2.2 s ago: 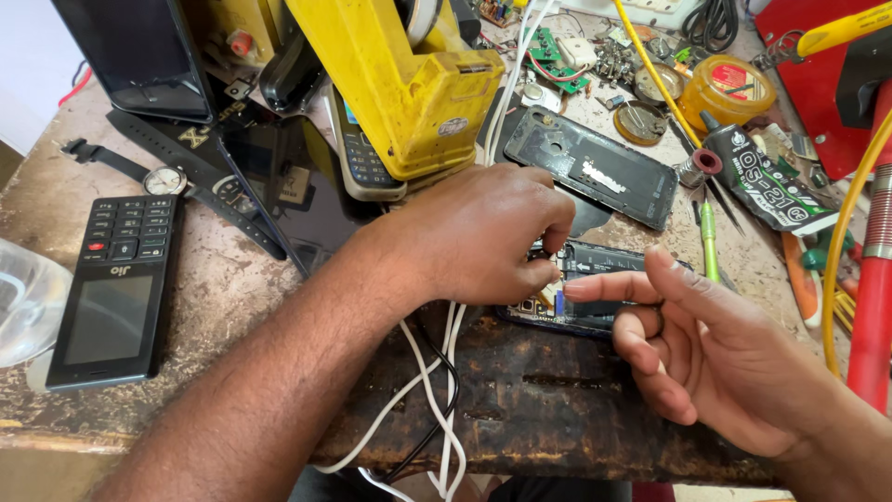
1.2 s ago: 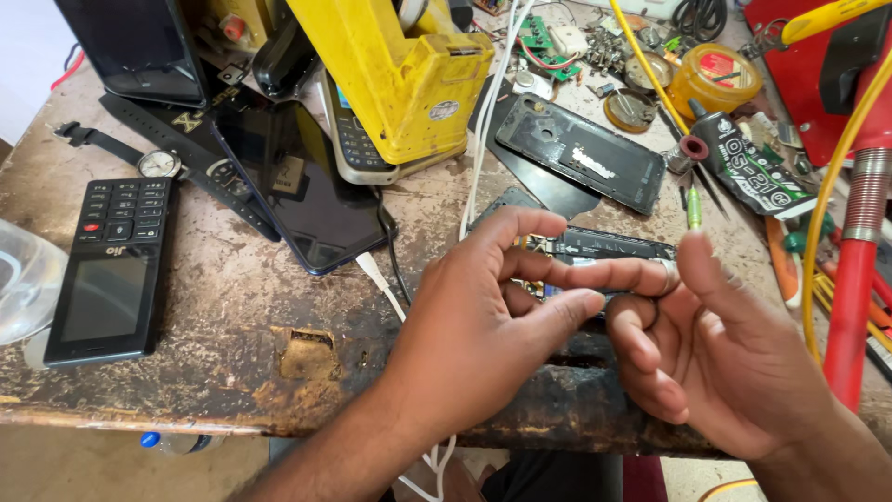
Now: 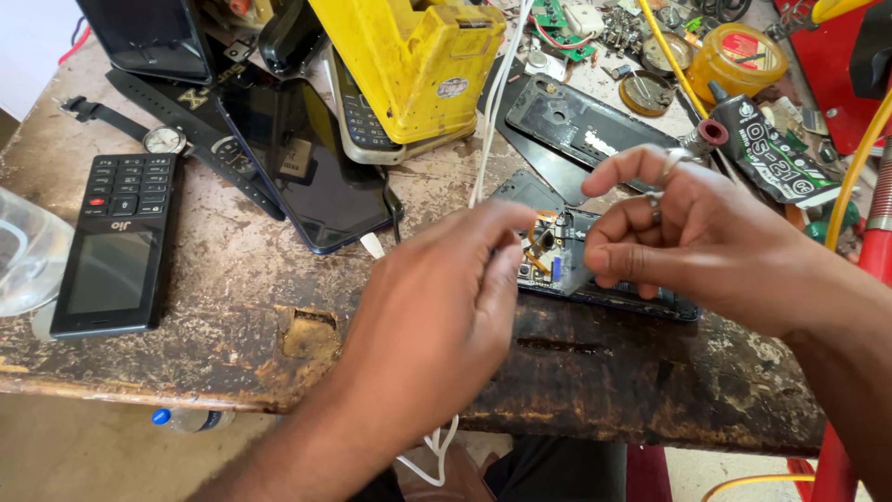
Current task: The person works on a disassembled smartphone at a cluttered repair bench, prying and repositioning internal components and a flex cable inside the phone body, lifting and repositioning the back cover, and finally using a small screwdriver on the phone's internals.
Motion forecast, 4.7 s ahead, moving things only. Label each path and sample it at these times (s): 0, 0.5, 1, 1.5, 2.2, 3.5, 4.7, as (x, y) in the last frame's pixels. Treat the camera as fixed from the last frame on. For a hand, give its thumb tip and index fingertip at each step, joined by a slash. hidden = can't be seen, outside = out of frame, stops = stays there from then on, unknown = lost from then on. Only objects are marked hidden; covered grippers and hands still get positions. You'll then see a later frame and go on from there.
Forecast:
left hand: (510, 262)/(520, 217) (509, 309)/(527, 272) (511, 323)/(533, 271) (513, 320)/(533, 272) (511, 322)/(527, 282) (557, 333)/(548, 288) (576, 368)/(554, 286)
right hand: (599, 258)/(588, 206) (582, 246)/(578, 200) (594, 256)/(575, 182) (567, 258)/(541, 203) (570, 267)/(546, 211) (562, 260)/(542, 211) (548, 273)/(565, 201)

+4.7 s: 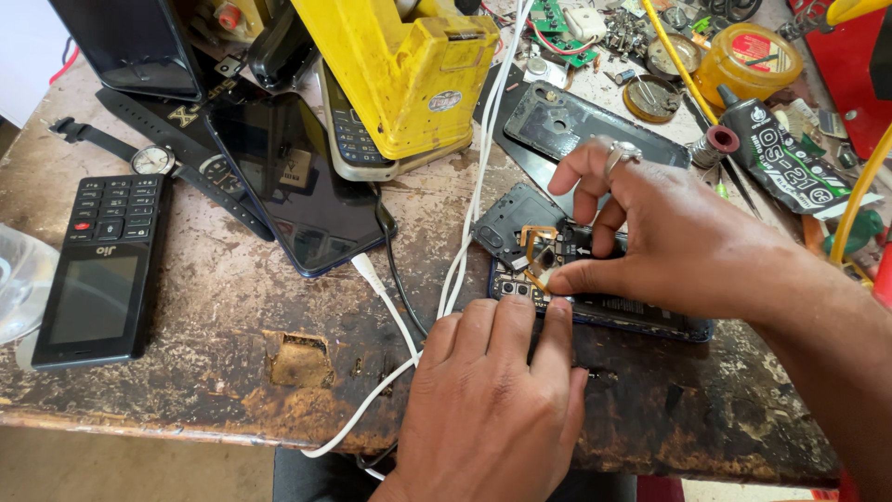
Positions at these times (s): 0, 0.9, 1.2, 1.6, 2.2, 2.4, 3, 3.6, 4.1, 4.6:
opened blue smartphone: (599, 303) (599, 291) (600, 294) (598, 293) (597, 284) (598, 283) (602, 284) (597, 292) (583, 273) (586, 273)
black plastic motherboard cover: (513, 223) (513, 223) (513, 223) (513, 223) (513, 230) (526, 234) (526, 240) (514, 247) (520, 255) (521, 257)
left hand: (582, 385)/(558, 300) (575, 385)/(558, 294) (572, 375)/(549, 283) (577, 366)/(553, 266) (500, 292)/(477, 204) (504, 297)/(484, 205) (515, 297)/(505, 210) (510, 295)/(498, 199) (479, 273)/(482, 191) (481, 277)/(492, 199)
right hand: (552, 285)/(569, 209) (559, 258)/(552, 203) (551, 269)/(546, 204) (566, 246)/(546, 202) (521, 209)/(508, 166) (538, 189)/(524, 162) (538, 196)/(529, 171) (551, 274)/(534, 208) (535, 322)/(523, 200) (548, 319)/(553, 231)

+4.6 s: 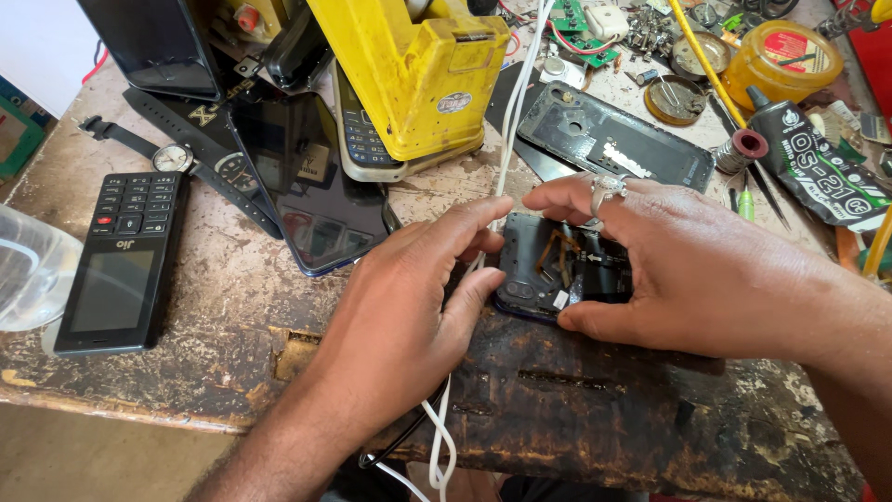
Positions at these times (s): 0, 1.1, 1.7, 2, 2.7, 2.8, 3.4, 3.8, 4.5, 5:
opened blue smartphone: (599, 279) (600, 275) (600, 274) (609, 282) (607, 266) (605, 266) (604, 278) (595, 280) (573, 158) (563, 193)
black plastic motherboard cover: (530, 261) (531, 268) (532, 265) (528, 242) (515, 268) (513, 268) (512, 268) (510, 260) (556, 50) (570, 101)
left hand: (491, 279)/(504, 201) (498, 283)/(505, 255) (523, 299)/(515, 248) (529, 299)/(515, 261) (536, 301)/(515, 259) (532, 300)/(512, 257) (530, 299)/(510, 261) (524, 289)/(513, 227) (525, 96)/(530, 67) (531, 140)/(546, 74)
right hand: (560, 324)/(568, 234) (546, 324)/(529, 217) (546, 332)/(525, 215) (592, 346)/(559, 207) (559, 313)/(543, 212) (545, 306)/(544, 210) (563, 338)/(544, 209) (579, 338)/(555, 208) (670, 74)/(636, 70) (661, 139)/(629, 117)

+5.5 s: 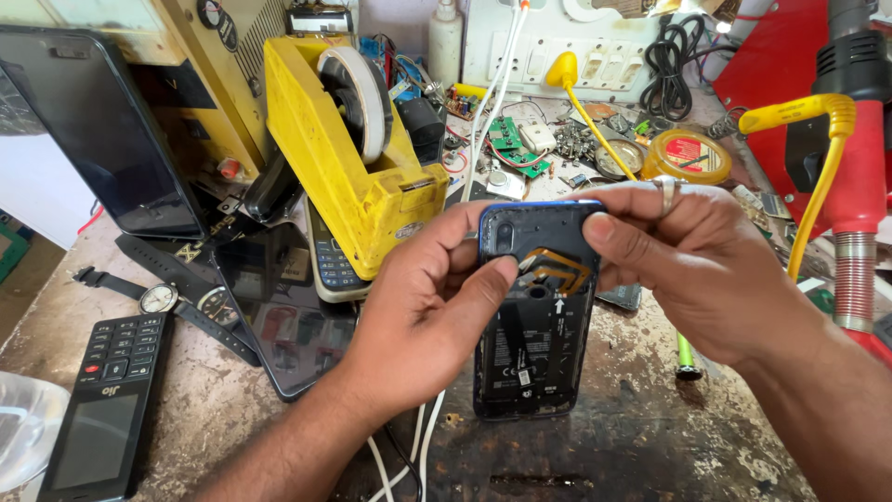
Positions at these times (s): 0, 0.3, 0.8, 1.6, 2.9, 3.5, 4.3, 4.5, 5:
opened blue smartphone: (535, 307) (532, 325) (542, 328) (565, 341) (583, 354) (591, 353) (590, 338) (588, 329) (576, 303)
black plastic motherboard cover: (541, 237) (540, 256) (547, 257) (569, 264) (574, 264) (624, 245) (623, 232) (593, 248) (590, 226)
left hand: (508, 271)/(521, 223) (512, 254)/(526, 255) (498, 237)/(510, 274) (549, 280)/(571, 264) (567, 295)/(578, 279) (568, 294)/(586, 261) (567, 289)/(582, 265) (566, 287)/(583, 264) (539, 262)/(564, 250)
right hand: (602, 225)/(572, 208) (596, 248)/(577, 222) (604, 246)/(585, 219) (608, 250)/(584, 228) (596, 258)/(574, 240) (588, 263)/(580, 238) (592, 251)/(580, 210) (612, 234)/(580, 212) (683, 167)/(612, 176)

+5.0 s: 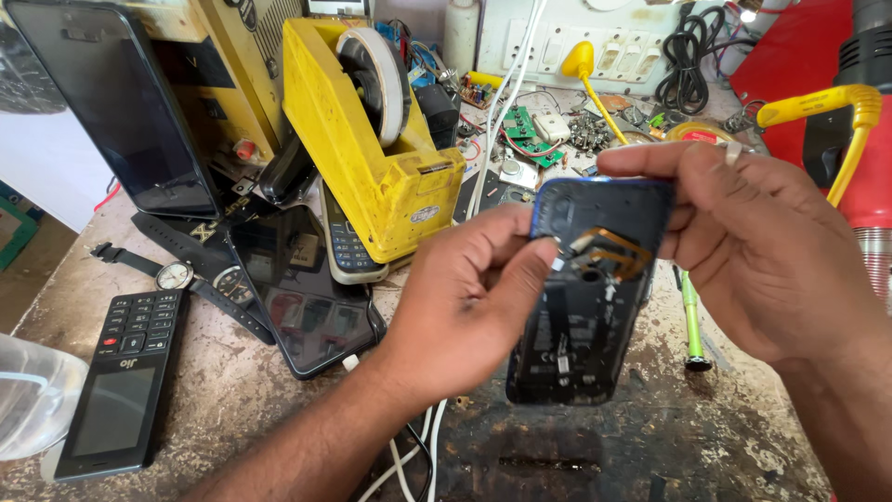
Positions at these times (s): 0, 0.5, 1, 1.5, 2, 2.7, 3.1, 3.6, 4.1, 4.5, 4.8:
opened blue smartphone: (585, 293) (575, 273) (561, 268) (561, 266) (547, 262) (546, 262) (551, 269) (551, 263) (554, 269) (553, 262) (551, 270)
black plastic motherboard cover: (602, 216) (588, 206) (569, 190) (568, 191) (546, 174) (546, 171) (552, 174) (553, 176) (555, 174) (563, 181) (554, 173)
left hand: (550, 251)/(575, 239) (530, 239)/(557, 217) (516, 225)/(549, 212) (514, 229)/(549, 206) (498, 216)/(529, 198) (494, 211)/(521, 204) (501, 220)/(529, 194) (508, 223)/(533, 187) (516, 234)/(543, 192) (516, 242)/(540, 191) (511, 228)/(535, 177)
right hand: (699, 158)/(626, 167) (643, 205)/(622, 174) (642, 222)/(596, 200) (658, 189)/(615, 186) (623, 215)/(581, 192) (619, 223)/(576, 189) (610, 222)/(586, 194) (614, 215)/(599, 198) (619, 207)/(597, 186) (641, 203)/(605, 181) (622, 238)/(591, 210)

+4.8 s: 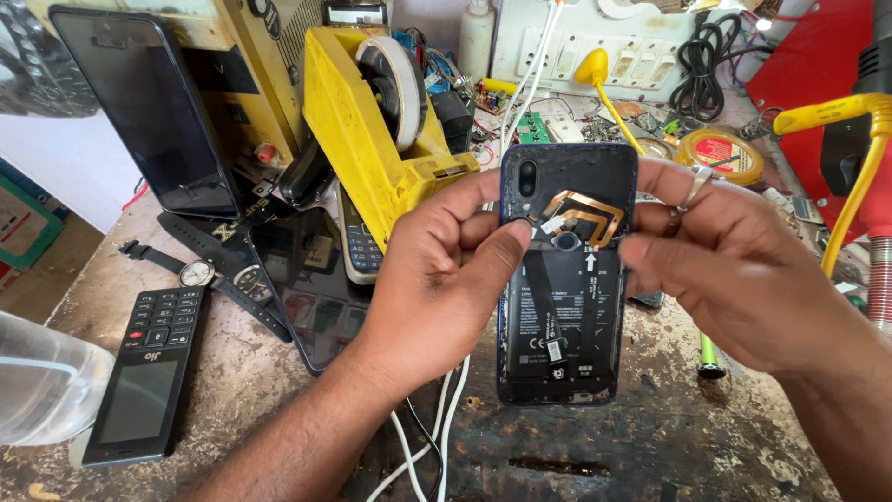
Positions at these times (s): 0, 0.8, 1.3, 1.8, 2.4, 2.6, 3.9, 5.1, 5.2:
opened blue smartphone: (563, 275) (573, 291) (566, 300) (555, 295) (526, 320) (531, 376) (511, 203) (576, 178) (575, 156)
black plastic motherboard cover: (567, 179) (572, 192) (563, 198) (559, 196) (568, 223) (598, 272) hidden hidden hidden
left hand: (523, 232)/(548, 182) (533, 246)/(555, 209) (538, 252)/(546, 224) (531, 248)/(541, 216) (540, 264)/(550, 204) (556, 317)/(545, 199) (557, 268)/(566, 229) (557, 263)/(560, 229) (558, 257)/(552, 213)
right hand: (635, 244)/(604, 216) (596, 245)/(588, 195) (585, 247)/(573, 206) (580, 251)/(570, 208) (588, 284)/(580, 262) (590, 287)/(572, 236) (585, 266)/(597, 221) (604, 249)/(599, 225) (608, 249)/(596, 218)

